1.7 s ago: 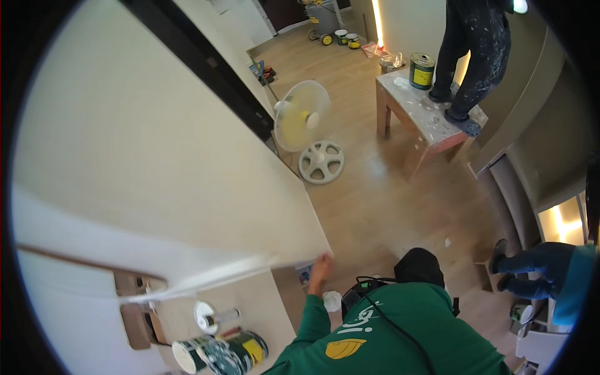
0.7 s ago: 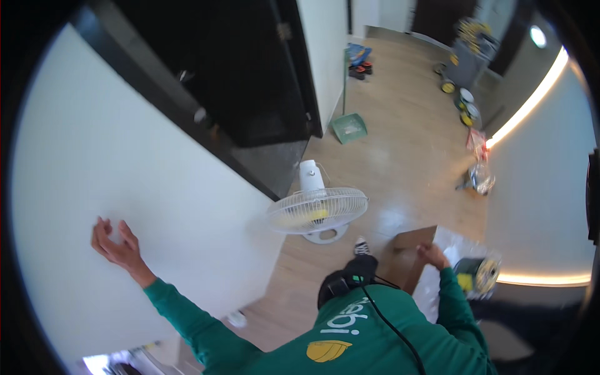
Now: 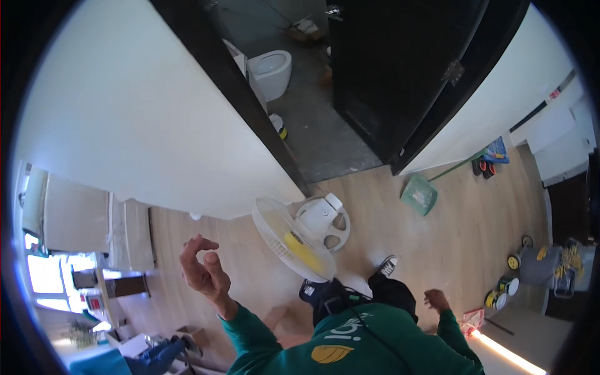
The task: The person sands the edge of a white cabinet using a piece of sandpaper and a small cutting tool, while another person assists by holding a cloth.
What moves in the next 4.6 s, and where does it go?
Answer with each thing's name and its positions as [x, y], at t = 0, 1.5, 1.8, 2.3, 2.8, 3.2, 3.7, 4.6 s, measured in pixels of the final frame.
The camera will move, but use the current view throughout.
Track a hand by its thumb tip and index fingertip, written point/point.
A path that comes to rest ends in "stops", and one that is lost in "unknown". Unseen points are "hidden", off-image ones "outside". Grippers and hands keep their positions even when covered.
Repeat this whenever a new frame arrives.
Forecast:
dark brown door: [398, 70] [398, 70] [398, 70] [398, 70] [425, 85] [385, 92] [395, 76] [399, 79]
left hand: [203, 251]/[193, 233] [279, 101]/[278, 87] [298, 77]/[295, 73] outside [335, 12]/[347, 5] [313, 22]/[329, 13] [304, 15]/[320, 16] outside
right hand: [424, 291]/[423, 294] [369, 104]/[368, 106] [333, 82]/[332, 84] [335, 85]/[335, 90] [351, 63]/[356, 68] [324, 42]/[326, 44] [316, 78]/[325, 86] [310, 99]/[319, 108]

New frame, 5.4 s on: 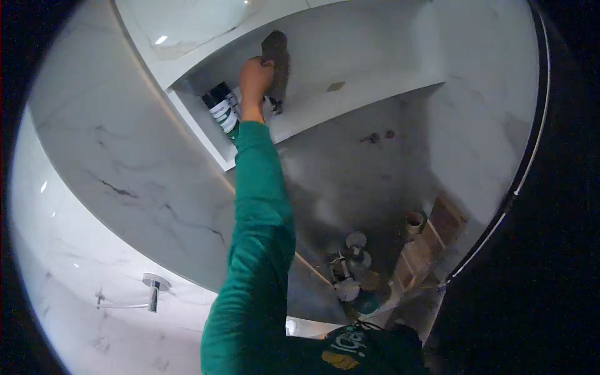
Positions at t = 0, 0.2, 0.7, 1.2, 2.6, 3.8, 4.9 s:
large worn brown sandpaper sheet: [276, 64] [297, 64] [365, 55] [364, 81] hidden hidden hidden
small dark folded sandpaper: [276, 105] [276, 105] [276, 105] [286, 84] outside hidden [546, 331]
left hand: [273, 59]/[266, 63] [270, 62]/[261, 73] [345, 74]/[339, 69] [276, 95]/[269, 89] outside [394, 355]/[399, 341] [549, 322]/[550, 319]
right hand: [447, 284]/[444, 279] [437, 276]/[433, 273] [403, 185]/[401, 183] [432, 218]/[430, 215] outside unknown

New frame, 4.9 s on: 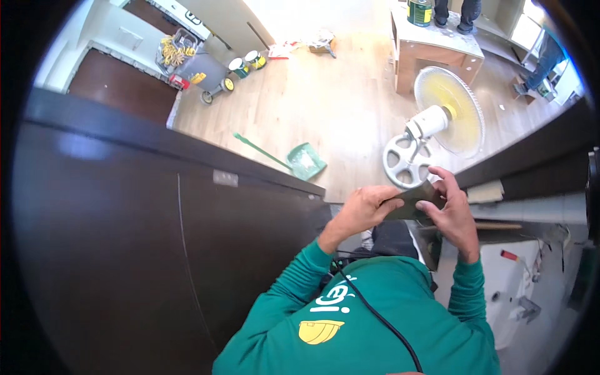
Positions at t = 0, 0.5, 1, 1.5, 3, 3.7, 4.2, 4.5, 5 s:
small dark folded sandpaper: [413, 202] [396, 99] [418, 59] [396, 14] [571, 120] hidden hidden hidden hidden
left hand: [397, 207]/[396, 199] [391, 98]/[395, 95] [412, 51]/[418, 48] outside/[403, 11] [575, 119]/[573, 123] unknown
right hand: [424, 206]/[427, 176] [415, 94]/[420, 78] [428, 62]/[432, 58] [416, 21]/[409, 15] [575, 130]/[574, 129] unknown

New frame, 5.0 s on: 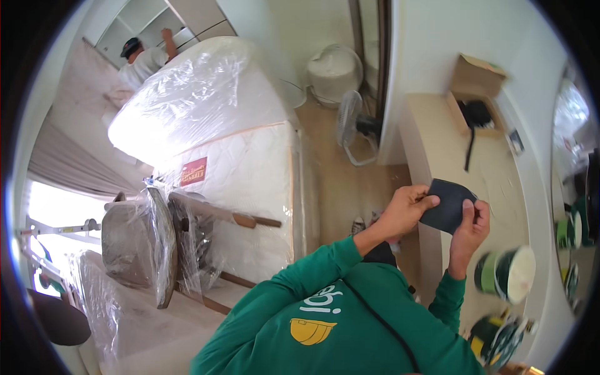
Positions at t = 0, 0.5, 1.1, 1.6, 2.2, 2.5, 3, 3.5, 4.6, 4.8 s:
small dark folded sandpaper: [447, 206] [409, 117] [328, 65] [290, 18] [250, 16] [264, 18] [265, 16] [234, 15] [195, 43] [191, 45]
left hand: [435, 194]/[434, 195] [388, 123]/[389, 126] [313, 63]/[312, 62] [196, 36]/[193, 31] [197, 53]/[191, 58] [198, 54]/[189, 62] [201, 46]/[193, 53] [221, 21]/[221, 22] [191, 41]/[196, 42] [188, 42]/[193, 42]
right hand: [467, 198]/[467, 202] [423, 110]/[422, 115] [336, 54]/[338, 59] [286, 11]/[285, 14] [241, 14]/[247, 16] [257, 18]/[262, 19] [259, 17]/[263, 16] [231, 17]/[235, 14] [196, 42]/[200, 38] [192, 44]/[196, 43]

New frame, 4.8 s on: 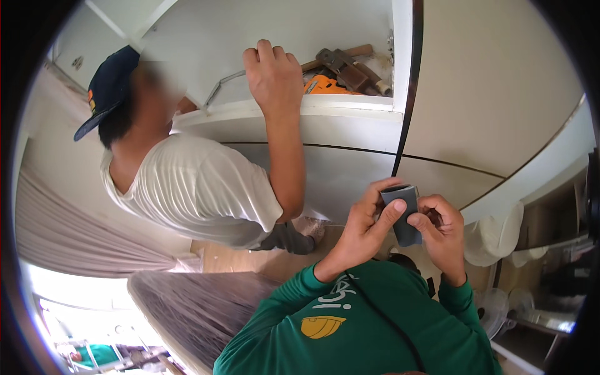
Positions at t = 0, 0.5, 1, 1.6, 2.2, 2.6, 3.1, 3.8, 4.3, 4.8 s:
small dark folded sandpaper: [403, 215] [391, 218] [404, 209] [395, 229] [391, 181] [336, 98] [352, 88] [349, 92] [360, 92] [391, 69]
left hand: [399, 202]/[399, 187] [388, 201]/[388, 194] [397, 216]/[400, 213] [384, 227]/[387, 218] [379, 200]/[390, 163] [339, 108]/[337, 91] [347, 87]/[334, 79] [340, 133]/[328, 118] [344, 122]/[319, 98] [360, 98]/[332, 64]
right hand: [408, 217]/[416, 210] [396, 234]/[401, 230] [407, 233]/[414, 231] [401, 220]/[403, 217] [395, 168]/[396, 167] [426, 150]/[422, 135] [366, 84]/[372, 80] [376, 91]/[376, 84] [379, 90]/[389, 84] [392, 97]/[403, 90]

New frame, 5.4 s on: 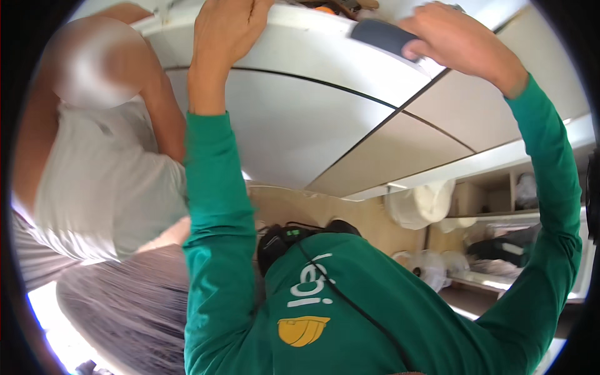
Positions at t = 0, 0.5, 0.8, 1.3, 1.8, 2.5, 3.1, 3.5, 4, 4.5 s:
small dark folded sandpaper: [386, 38] [394, 29] [399, 36] [364, 18] [355, 18] [270, 0] [328, 11] [301, 3] [303, 3] [347, 15]
left hand: outside/[271, 5] outside/[251, 3] outside/[253, 5] outside/[257, 7] outside [241, 198]/[246, 191] [232, 230]/[238, 225] [236, 235]/[243, 230] [241, 239]/[248, 234] [255, 243]/[261, 238]
right hand: [416, 48]/[420, 39] [408, 37]/[406, 18] [407, 33]/[417, 28] [394, 37]/[399, 29] [361, 24]/[365, 12] [285, 2]/outside [322, 11]/[329, 5] [295, 5]/[304, 2] [296, 6]/[305, 3] [340, 16]/[343, 16]

